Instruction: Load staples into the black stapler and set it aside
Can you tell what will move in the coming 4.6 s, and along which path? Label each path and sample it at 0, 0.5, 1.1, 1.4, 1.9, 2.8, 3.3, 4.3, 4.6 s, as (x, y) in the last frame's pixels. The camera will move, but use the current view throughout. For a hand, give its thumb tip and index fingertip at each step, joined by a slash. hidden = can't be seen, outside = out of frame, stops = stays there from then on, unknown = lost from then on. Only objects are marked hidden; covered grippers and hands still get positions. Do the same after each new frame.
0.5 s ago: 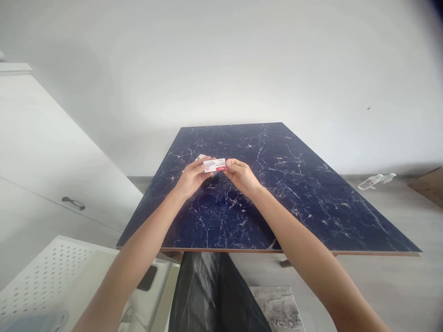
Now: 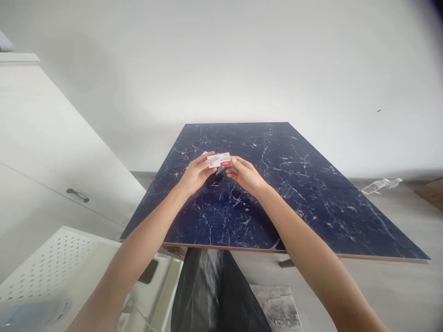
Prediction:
white and red staple box: (219, 160) (195, 158) (198, 163) hidden hidden hidden hidden (216, 174) (213, 174)
small white printed box: (207, 156) (207, 156) (207, 156) (207, 156) (211, 154) (220, 163) (229, 172) stops
black stapler with orange button: (219, 172) (219, 172) (219, 172) (218, 167) (217, 167) (222, 172) (235, 177) stops
left hand: (211, 160)/(213, 153) (191, 155)/(191, 154) (204, 164)/(204, 160) (213, 176)/(212, 164) (213, 159)/(215, 152) (215, 169)/(224, 166) (222, 173)/(228, 175) (221, 179)/(223, 174) (220, 177)/(221, 171)
right hand: (232, 158)/(227, 160) (231, 160)/(228, 166) (225, 174)/(225, 164) (224, 176)/(226, 160) (226, 174)/(227, 159) (226, 178)/(226, 163) (240, 185)/(246, 181) (250, 183)/(249, 183) (260, 183)/(256, 181)

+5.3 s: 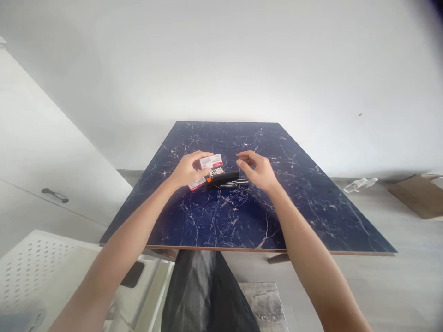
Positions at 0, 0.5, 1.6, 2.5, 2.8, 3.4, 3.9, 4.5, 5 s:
white and red staple box: (211, 162) (221, 165) (218, 165) (220, 165) (216, 161) (218, 162) (222, 163) stops
right hand: (240, 162)/(237, 157) (230, 166)/(230, 159) (239, 167)/(234, 162) (237, 166)/(231, 165) (241, 162)/(238, 162) (240, 158)/(238, 163) (236, 161)/(234, 167) (239, 164)/(239, 168) (233, 167)/(231, 164)

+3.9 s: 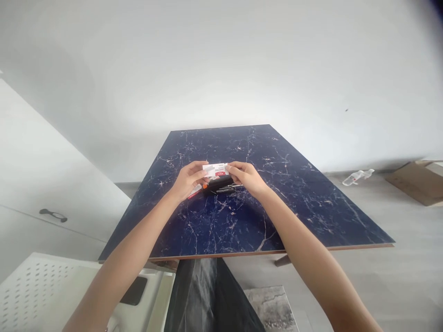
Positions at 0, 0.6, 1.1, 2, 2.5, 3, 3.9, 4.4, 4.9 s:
white and red staple box: (215, 170) (216, 172) (217, 169) (215, 168) (213, 167) (211, 164) (211, 166) (224, 203) (219, 205)
left hand: (206, 174)/(207, 165) (206, 175)/(208, 165) (208, 175)/(209, 166) (208, 174)/(207, 166) (209, 173)/(210, 163) (206, 169)/(206, 160) (206, 170)/(208, 161) (222, 199)/(225, 195) (211, 191)/(213, 178)
right hand: (226, 167)/(226, 172) (229, 170)/(231, 173) (224, 173)/(223, 170) (228, 167)/(222, 166) (227, 165)/(223, 158) (223, 169)/(221, 159) (221, 176)/(219, 158) (248, 168)/(243, 163) (251, 173)/(246, 165)

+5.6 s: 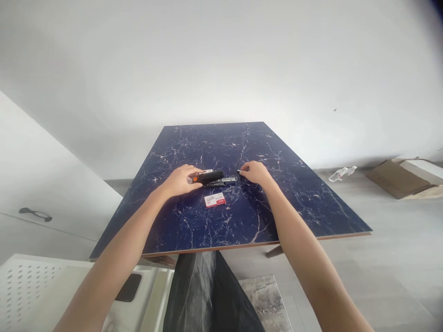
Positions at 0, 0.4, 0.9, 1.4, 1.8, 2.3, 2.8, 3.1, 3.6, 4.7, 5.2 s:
white and red staple box: (215, 200) (215, 200) (215, 200) (215, 200) (215, 200) (215, 200) (215, 200) (215, 200) (215, 200) (202, 187) (202, 187)
white and red staple box: (181, 179) (181, 179) (181, 179) (181, 179) (181, 179) (181, 179) (181, 179) (181, 179) hidden (193, 186) (190, 189)
black stapler with orange button: (210, 178) (209, 178) (208, 177) (207, 177) (209, 177) (208, 175) (204, 174) (205, 172) (197, 181) stops
strip of metal staples: (239, 172) (236, 164) (226, 174) hidden hidden hidden hidden hidden hidden hidden hidden
left hand: (202, 184)/(203, 174) (201, 184)/(201, 175) (201, 184)/(202, 175) (202, 184)/(202, 176) (202, 184)/(203, 175) (203, 184)/(203, 174) (204, 183)/(204, 174) (207, 180)/(204, 175) (202, 170)/(200, 163) (200, 196)/(203, 182) (195, 200)/(199, 168)
right hand: (242, 172)/(242, 171) (236, 166)/(234, 163) (228, 174)/(226, 173) (227, 178)/(224, 178) (234, 182)/(231, 175) (228, 183)/(226, 180) (221, 183)/(218, 156) (220, 183)/(216, 158) (216, 180)/(224, 174) (206, 195)/(203, 187) (207, 190)/(203, 182)

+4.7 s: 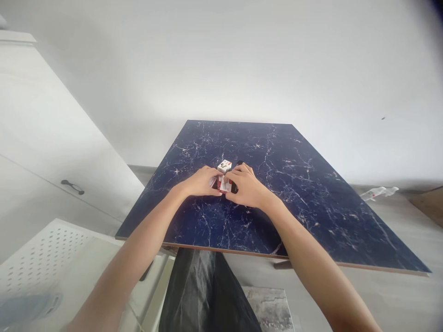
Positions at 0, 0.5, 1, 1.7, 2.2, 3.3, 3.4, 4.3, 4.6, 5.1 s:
white and red staple box: (223, 184) (225, 185) (223, 185) (226, 191) (226, 191) (226, 191) (226, 191) (250, 187) (313, 184) (314, 183)
white and red staple box: (214, 183) (211, 185) (216, 167) (226, 180) (226, 180) (226, 180) (226, 180) (250, 177) (314, 175) (317, 175)
small white printed box: (224, 166) (224, 166) (224, 166) (224, 166) (224, 166) (227, 168) (228, 167) (249, 166) (308, 166) (304, 166)
black stapler with orange button: (235, 184) (235, 184) (235, 184) (240, 179) (240, 178) (239, 178) (239, 176) (264, 175) (326, 172) (335, 165)
left hand: (221, 193)/(225, 180) (215, 196)/(223, 164) (218, 180)/(219, 161) (227, 195)/(230, 167) (225, 192)/(228, 166) (222, 168)/(226, 172) (224, 171)/(227, 171) (255, 193)/(253, 158) (317, 192)/(309, 156) (311, 175)/(310, 159)
right hand: (228, 194)/(226, 186) (230, 189)/(227, 180) (228, 180)/(227, 174) (237, 165)/(238, 164) (238, 166)/(238, 163) (239, 165)/(238, 163) (239, 165)/(238, 163) (261, 170)/(260, 167) (323, 170)/(320, 163) (343, 172)/(333, 172)

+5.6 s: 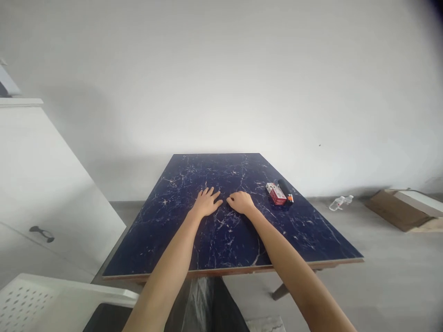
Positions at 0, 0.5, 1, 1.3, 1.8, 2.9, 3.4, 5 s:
white and red staple box: (279, 193) (279, 193) (279, 193) (279, 193) (279, 193) (274, 188) (213, 189) (179, 189)
small white printed box: (271, 186) (271, 186) (271, 186) (271, 186) (271, 186) (269, 185) (210, 184) (187, 184)
black stapler with orange button: (285, 191) (285, 191) (285, 191) (285, 191) (285, 191) (281, 183) (217, 180) (190, 191)
left hand: (221, 198)/(218, 189) (226, 199)/(220, 188) (223, 196)/(215, 186) (223, 196)/(215, 185) (222, 195)/(215, 185) (176, 187)/(176, 183) (176, 186)/(181, 186) (182, 191)/(180, 185)
right hand: (229, 196)/(230, 201) (229, 199)/(224, 186) (230, 197)/(234, 183) (229, 198)/(236, 186) (230, 196)/(235, 186) (269, 191)/(285, 179) (214, 193)/(223, 176) unknown

